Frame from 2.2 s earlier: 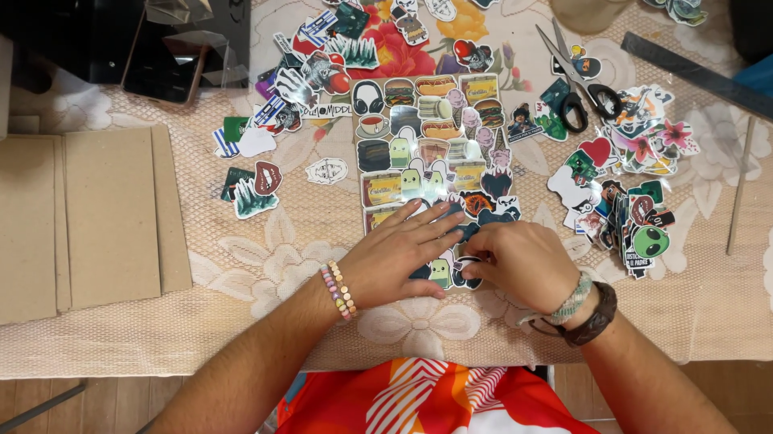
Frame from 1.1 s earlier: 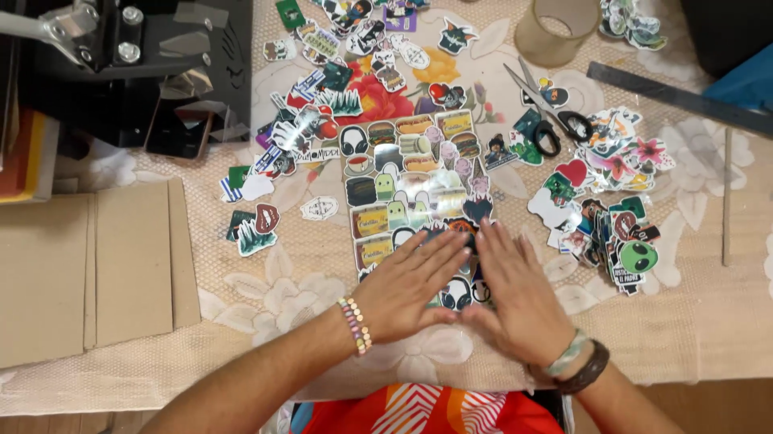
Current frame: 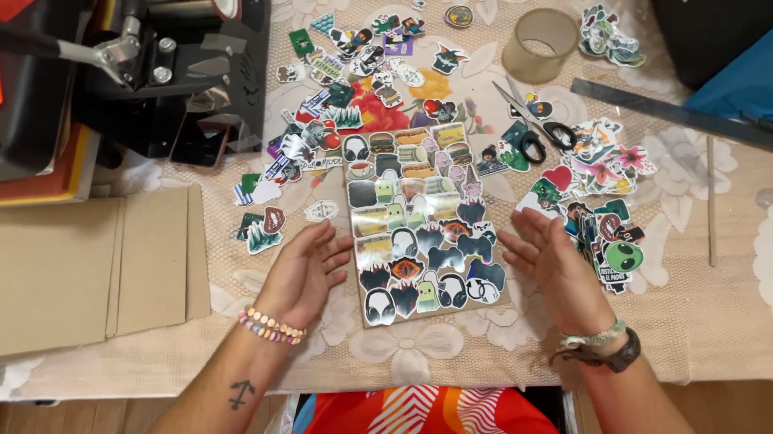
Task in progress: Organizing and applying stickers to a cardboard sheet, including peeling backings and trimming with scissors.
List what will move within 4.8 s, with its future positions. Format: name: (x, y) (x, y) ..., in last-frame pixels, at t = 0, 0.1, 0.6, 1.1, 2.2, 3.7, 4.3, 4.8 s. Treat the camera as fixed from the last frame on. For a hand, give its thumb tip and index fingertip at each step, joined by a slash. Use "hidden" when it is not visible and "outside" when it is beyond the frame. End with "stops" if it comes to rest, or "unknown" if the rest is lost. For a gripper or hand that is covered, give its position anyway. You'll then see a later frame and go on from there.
cardboard sheet with stickers on one side: (423, 223) (422, 223) (412, 168) (408, 97) (410, 264) (437, 267) (424, 265) (424, 265)
piece of clear tape: hidden hidden hidden hidden hidden hidden (218, 129) (232, 164)
left hand: (329, 222)/(338, 229) (349, 227)/(357, 225) (348, 229)/(342, 196) (350, 190)/(340, 154) (268, 177)/(320, 192) (417, 263)/(401, 189) (217, 161)/(211, 137) (242, 149)/(244, 152)
right hand: (564, 216)/(524, 208) (554, 216)/(521, 208) (494, 249)/(500, 210) (528, 241)/(527, 198) (496, 341)/(479, 324) (421, 319)/(432, 239) (420, 227)/(421, 206) (420, 232)/(422, 217)

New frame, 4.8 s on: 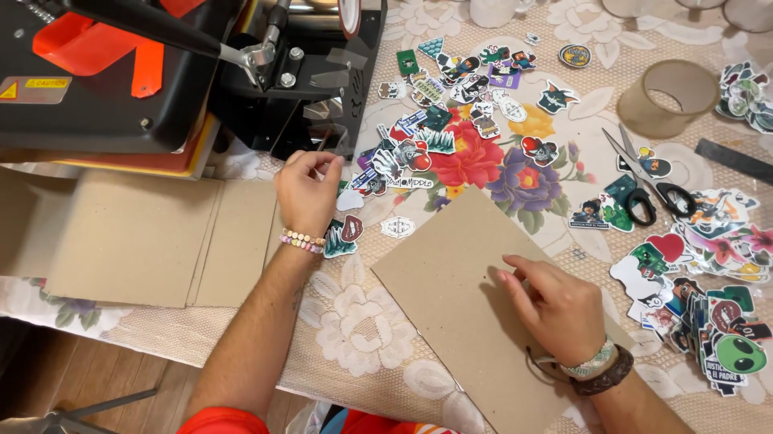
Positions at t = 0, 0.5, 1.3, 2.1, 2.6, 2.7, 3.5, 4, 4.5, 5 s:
piece of clear tape: (326, 172) (382, 201) (503, 265) (504, 277) (503, 279) (500, 277) (493, 265) (488, 262) hidden hidden
left hand: (338, 160)/(340, 163) (464, 270)/(454, 271) (489, 267)/(488, 260) (485, 272)/(481, 269) (483, 275)/(483, 269) (481, 273)/(481, 268) (498, 276)/(486, 249) (485, 250)/(483, 248) (488, 240)/(487, 238) (524, 243)/(519, 244)
right hand: (501, 276)/(506, 261) (491, 296)/(514, 267) (502, 285)/(526, 259) (531, 282)/(523, 280) (523, 280)/(520, 276) (518, 279)/(516, 275) (516, 269)/(516, 261) (516, 258)/(515, 248) (645, 205)/(651, 184) (647, 200)/(659, 181)

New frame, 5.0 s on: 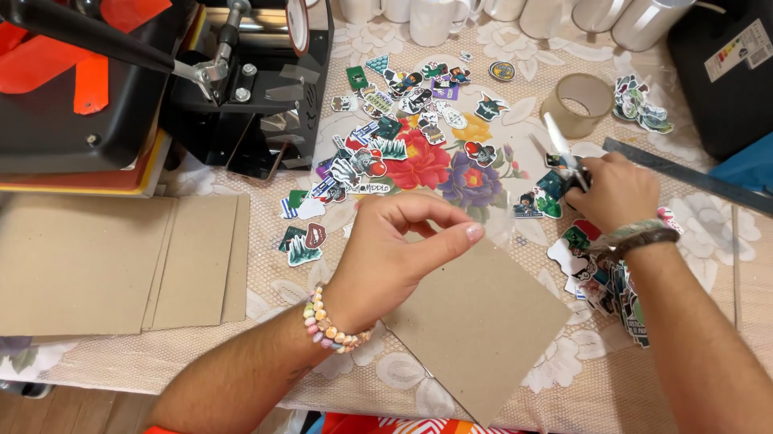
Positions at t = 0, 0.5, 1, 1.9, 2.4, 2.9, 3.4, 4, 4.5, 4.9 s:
black-handled scissors: (568, 163) (531, 298) (517, 291) (531, 283) (539, 248) (528, 255) (496, 266) (491, 255) stops
piece of clear tape: hidden hidden (534, 234) hidden hidden hidden hidden (504, 237) (500, 252) (496, 245)
left hand: (477, 231)/(473, 233) (498, 232)/(506, 220) (520, 253)/(530, 234) (518, 237)/(529, 226) (481, 215)/(466, 168) (486, 201)/(487, 145) (489, 204)/(459, 140) (496, 237)/(501, 204) (474, 259)/(473, 248) (478, 252)/(433, 161)
right hand: (575, 194)/(582, 178) (492, 339)/(495, 302) (476, 302)/(493, 309) (496, 278)/(509, 294) (560, 248)/(559, 238) (565, 259)/(541, 235) (503, 300)/(503, 259) (507, 248)/(507, 236) (515, 245)/(513, 249) (512, 248)/(509, 247)

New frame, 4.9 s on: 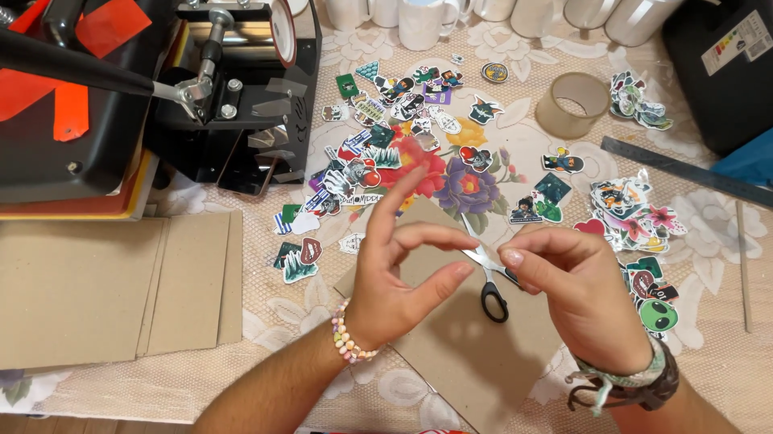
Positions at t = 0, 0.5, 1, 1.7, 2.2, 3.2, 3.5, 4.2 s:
piece of clear tape: (489, 256) (491, 269) (490, 269) (488, 268) (481, 266) (470, 259) (457, 267) hidden
left hand: (470, 267)/(419, 174) (477, 267)/(453, 194) (480, 264)/(450, 189) (476, 264)/(446, 199) (470, 263)/(440, 197) (461, 261)/(425, 196) (448, 266)/(425, 222) (310, 253)/(302, 204)
right hand: (506, 258)/(503, 258) (507, 268)/(505, 264) (504, 276)/(523, 255) (497, 270)/(498, 271) (499, 290)/(490, 277) (478, 263)/(476, 258) (470, 271)/(465, 268) (459, 282)/(460, 273)

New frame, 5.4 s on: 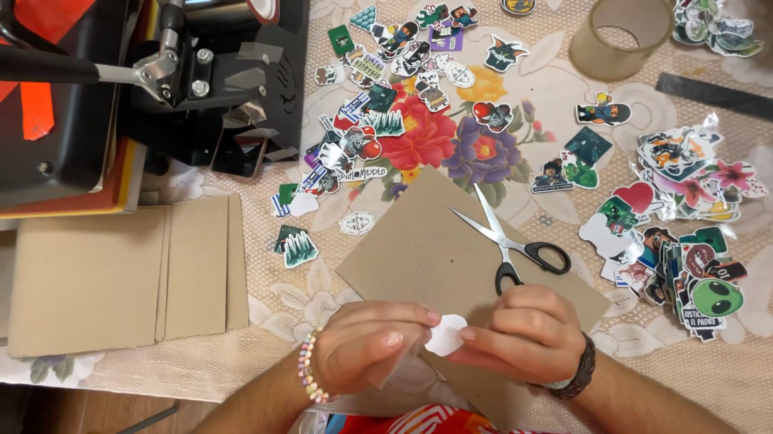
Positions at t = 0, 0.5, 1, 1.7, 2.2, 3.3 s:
dark red lips sticker: (446, 335) (454, 338) (444, 295) (362, 260) (352, 263) hidden
left hand: (409, 351)/(396, 340) (407, 358)/(418, 346) (436, 306)/(382, 230) (383, 304)/(303, 257) (386, 300)/(312, 258) (386, 302)/(343, 256)
right hand: (452, 350)/(471, 329) (465, 347)/(473, 335) (463, 305)/(484, 275) (380, 247)/(386, 223) (369, 253)/(376, 223) (364, 252)/(375, 232)

